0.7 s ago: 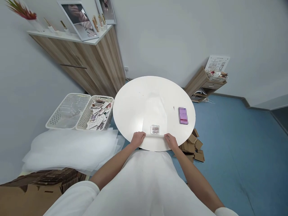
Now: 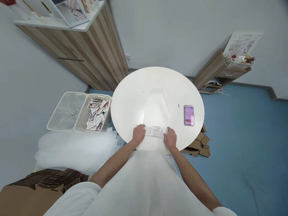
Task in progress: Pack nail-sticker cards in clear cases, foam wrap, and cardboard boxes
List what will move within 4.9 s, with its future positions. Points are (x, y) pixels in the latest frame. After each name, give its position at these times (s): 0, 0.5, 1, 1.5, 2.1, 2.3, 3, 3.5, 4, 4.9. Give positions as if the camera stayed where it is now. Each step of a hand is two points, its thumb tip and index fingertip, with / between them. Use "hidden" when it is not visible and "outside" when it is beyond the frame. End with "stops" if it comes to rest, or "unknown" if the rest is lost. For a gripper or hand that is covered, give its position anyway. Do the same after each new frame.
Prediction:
white foam wrap sheet: (156, 116) (156, 116) (155, 123) (154, 121) (150, 122) (150, 121) (151, 131) (150, 127) (150, 127) (152, 129)
left hand: (144, 130)/(146, 129) (151, 138)/(155, 131) (151, 145)/(152, 138) (153, 132)/(149, 136) (147, 130)/(144, 133) (145, 130)/(144, 128) (146, 145)/(151, 136) (146, 134)/(149, 132) (141, 126)/(137, 129) (149, 136)/(152, 127)
right hand: (166, 134)/(166, 130) (159, 137)/(158, 134) (157, 145)/(157, 140) (157, 132)/(157, 132) (156, 126)/(156, 128) (158, 125)/(159, 122) (153, 146)/(152, 138) (154, 134)/(153, 134) (159, 127)/(158, 127) (155, 137)/(154, 131)

